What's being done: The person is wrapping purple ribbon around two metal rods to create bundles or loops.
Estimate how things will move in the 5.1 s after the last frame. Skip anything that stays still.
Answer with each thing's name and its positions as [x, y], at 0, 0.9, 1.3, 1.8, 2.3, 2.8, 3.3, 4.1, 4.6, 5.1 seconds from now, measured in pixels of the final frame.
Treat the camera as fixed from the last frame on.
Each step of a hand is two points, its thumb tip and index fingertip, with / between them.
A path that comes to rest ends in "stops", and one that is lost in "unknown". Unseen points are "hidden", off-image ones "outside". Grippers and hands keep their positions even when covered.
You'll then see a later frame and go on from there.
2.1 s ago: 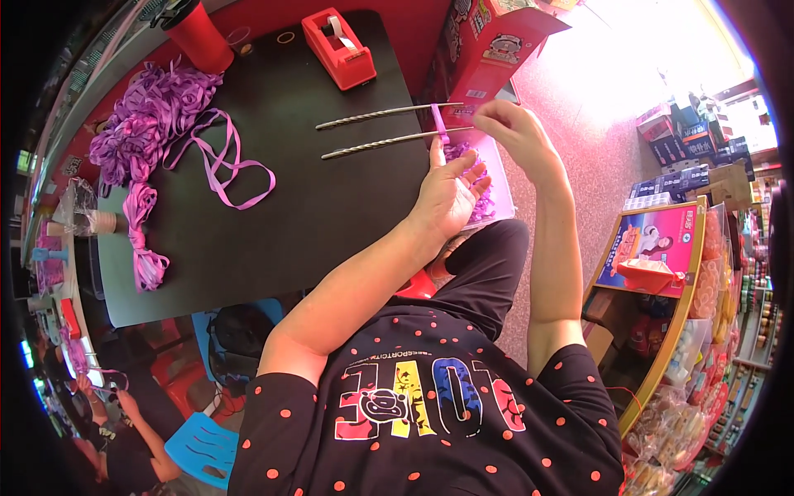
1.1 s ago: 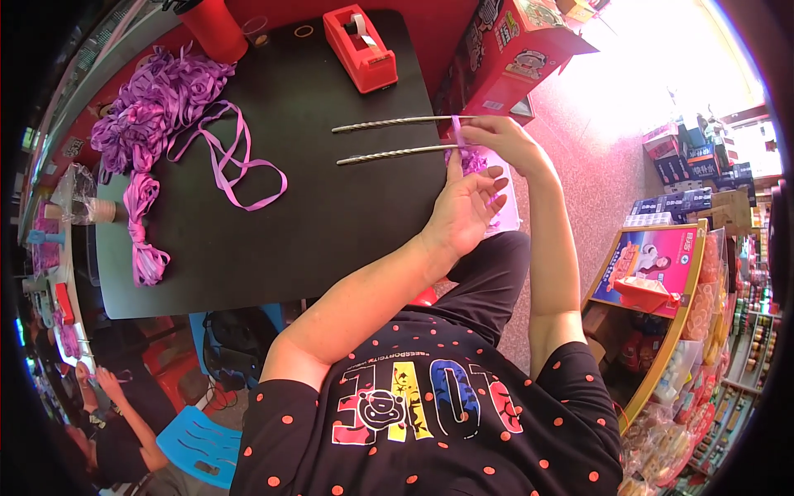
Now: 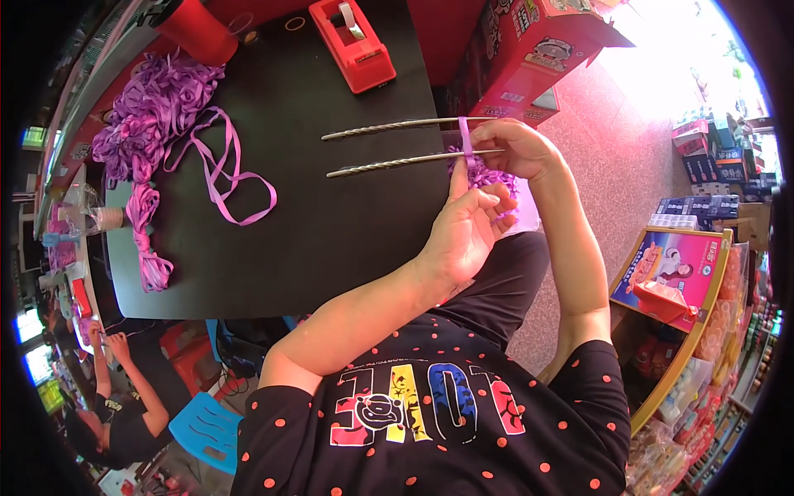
purple ribbon strip: [243, 177] [243, 177] [243, 177] [243, 177] [243, 177] [243, 177] [243, 177] [245, 165] [301, 159] [440, 262]
left hand: [494, 199]/[477, 151] [473, 176]/[484, 147] [467, 177]/[480, 154] [466, 181]/[480, 156] [469, 179]/[476, 155] [471, 178]/[482, 155] [496, 194]/[503, 179] [204, 122]/[199, 125] [260, 217]/[254, 195] [546, 267]/[543, 254]
right hand: [480, 130]/[475, 135] [490, 120]/[482, 131] [473, 130]/[466, 135] [457, 137]/[449, 148] [472, 142]/[461, 131] [494, 141]/[486, 133] [479, 117]/[476, 104] [530, 113]/[539, 107] [354, 185]/[322, 103] [591, 205]/[581, 215]

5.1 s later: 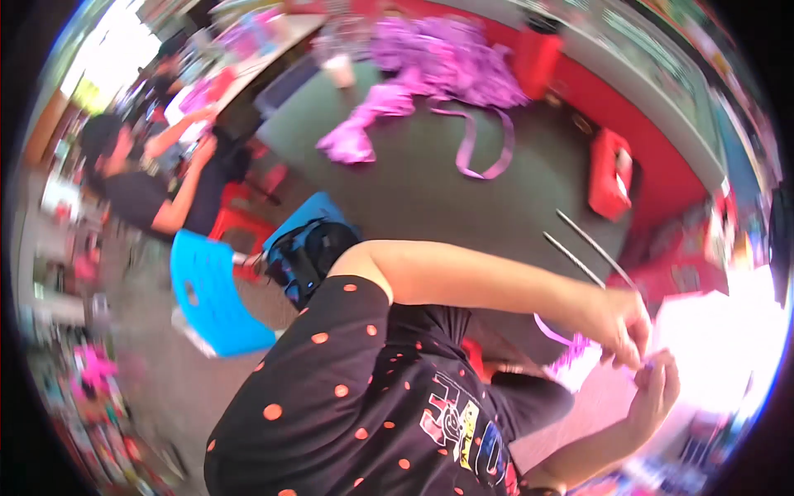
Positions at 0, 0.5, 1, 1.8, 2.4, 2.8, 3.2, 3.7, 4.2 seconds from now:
purple ribbon strip: [558, 337] [639, 330] [601, 276] [591, 277] [578, 284] [572, 292] [571, 306] [570, 310] [565, 330]
left hand: [634, 365]/[630, 363] [665, 307]/[657, 306] [625, 259]/[629, 252] [616, 269]/[616, 264] [615, 269]/[614, 264] [616, 268]/[614, 262] stops
right hand: [658, 359]/[647, 365] [652, 327]/[645, 328] [610, 280]/[603, 277] [607, 274]/[610, 263] [557, 305]/[557, 304] [542, 322]/[547, 321] [529, 352]/[544, 345] [525, 359]/[530, 356] [512, 396]/[520, 395]

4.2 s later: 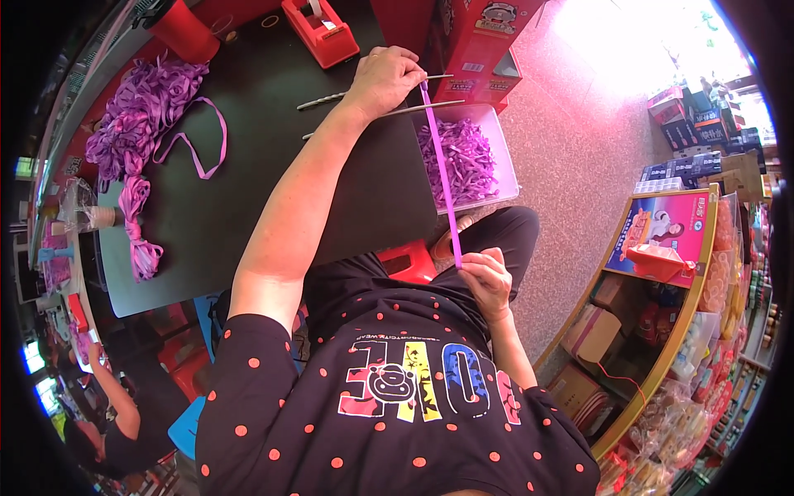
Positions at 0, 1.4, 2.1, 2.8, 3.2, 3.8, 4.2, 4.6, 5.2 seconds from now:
purple ribbon strip: [443, 174] [420, 55] [434, 130] [424, 92] [432, 95] [433, 115] [428, 94] [427, 95] [438, 95]
left hand: [422, 74]/[418, 73] [413, 94]/[420, 85] [410, 88]/[419, 79] [412, 89]/[417, 83] [414, 90]/[416, 85] [431, 88]/[430, 76] [428, 101]/[462, 110] [407, 102]/[450, 100] [422, 102]/[454, 105]
right hand: [459, 271]/[463, 265] outside [469, 188]/[457, 178] [543, 89]/[492, 60] [462, 51]/[437, 52] [463, 114]/[444, 119] [449, 96]/[446, 99] [474, 91]/[454, 92] [348, 7]/[352, 16]

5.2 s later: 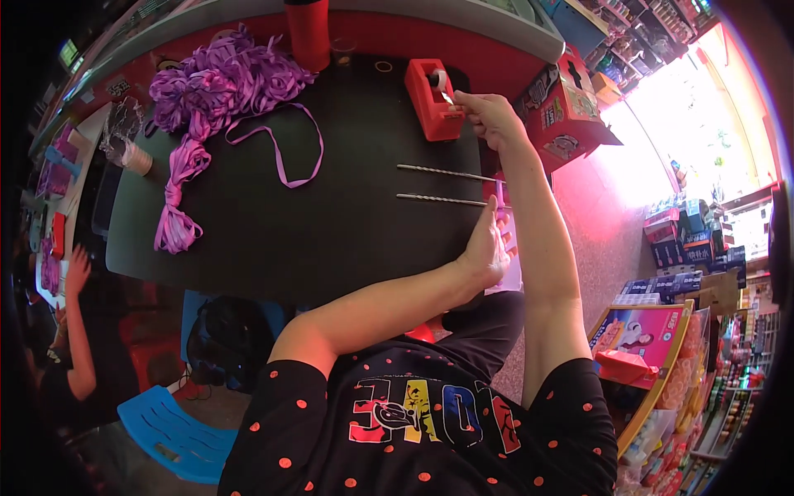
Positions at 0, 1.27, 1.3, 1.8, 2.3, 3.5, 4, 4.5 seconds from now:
left hand: [489, 197]/[505, 204] [496, 198]/[516, 202] [497, 199]/[513, 204] [518, 225]/[500, 203] [516, 227]/[498, 204] [517, 231]/[494, 203] [511, 234]/[501, 208] [511, 235]/[505, 210]
right hand: [459, 91]/[456, 99] [490, 138]/[481, 158] [499, 142]/[488, 165] [530, 197]/[522, 224] [538, 222]/[527, 220] [494, 195]/[502, 196] [490, 193]/[476, 188] [495, 196]/[481, 190]

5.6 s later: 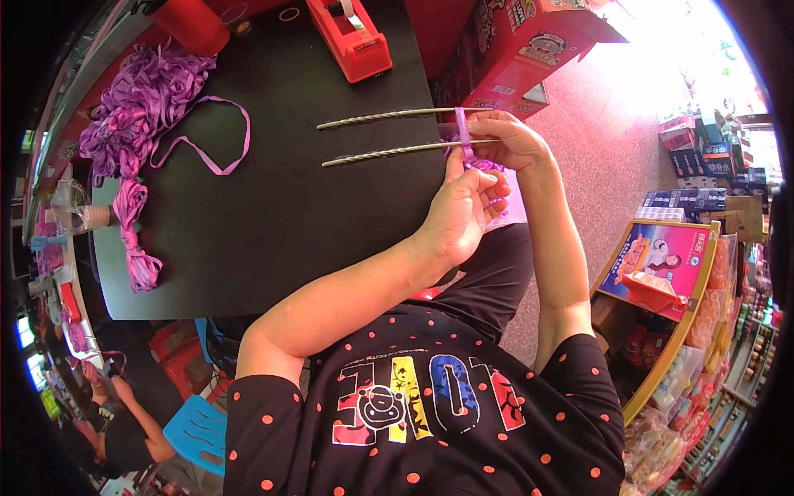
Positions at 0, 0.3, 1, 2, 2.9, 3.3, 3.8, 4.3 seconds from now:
purple ribbon strip: [198, 146] [198, 146] [198, 146] [198, 146] [198, 146] [198, 146] [227, 140] [257, 137]
left hand: [490, 180]/[480, 142] [487, 180]/[477, 138] [483, 175]/[477, 143] [481, 175]/[477, 145] [476, 170]/[479, 146] [483, 188]/[498, 169] [203, 105]/[208, 86] [335, 191]/[347, 178]
right hand: [471, 122]/[464, 126] [483, 120]/[474, 125] [476, 124]/[469, 128] [477, 118]/[467, 109] [481, 137]/[473, 124] [463, 112]/[459, 102] [507, 122]/[504, 110] [482, 239]/[500, 187]

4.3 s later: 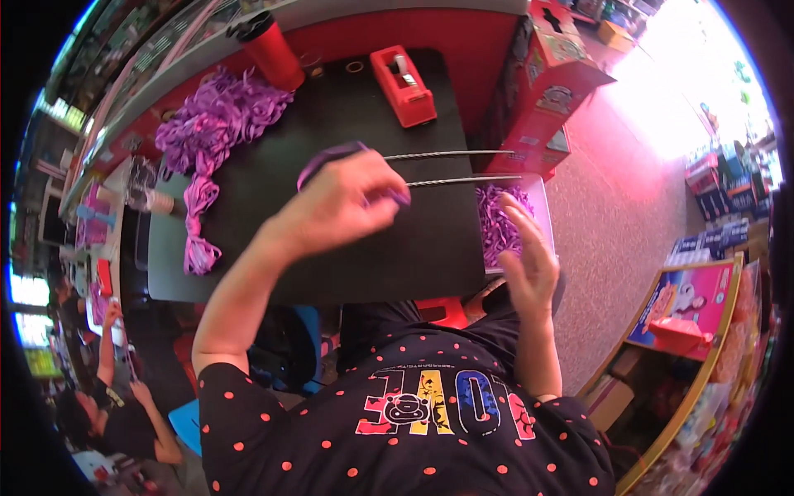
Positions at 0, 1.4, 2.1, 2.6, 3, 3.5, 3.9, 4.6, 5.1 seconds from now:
purple ribbon strip: [335, 154] [484, 168] [477, 174] [474, 177] [470, 183] [468, 192] [474, 175] [469, 196] [474, 199]
left hand: [389, 201]/[398, 193] [484, 139]/[485, 134] [480, 153]/[477, 149] stops
right hand: [500, 248]/[513, 206] [492, 166]/[487, 166] [481, 164]/[474, 155] [480, 196]/[484, 190] [475, 209]/[476, 204] [471, 231]/[470, 229] [480, 169]/[480, 155] [472, 224]/[472, 221] [470, 248]/[472, 242]

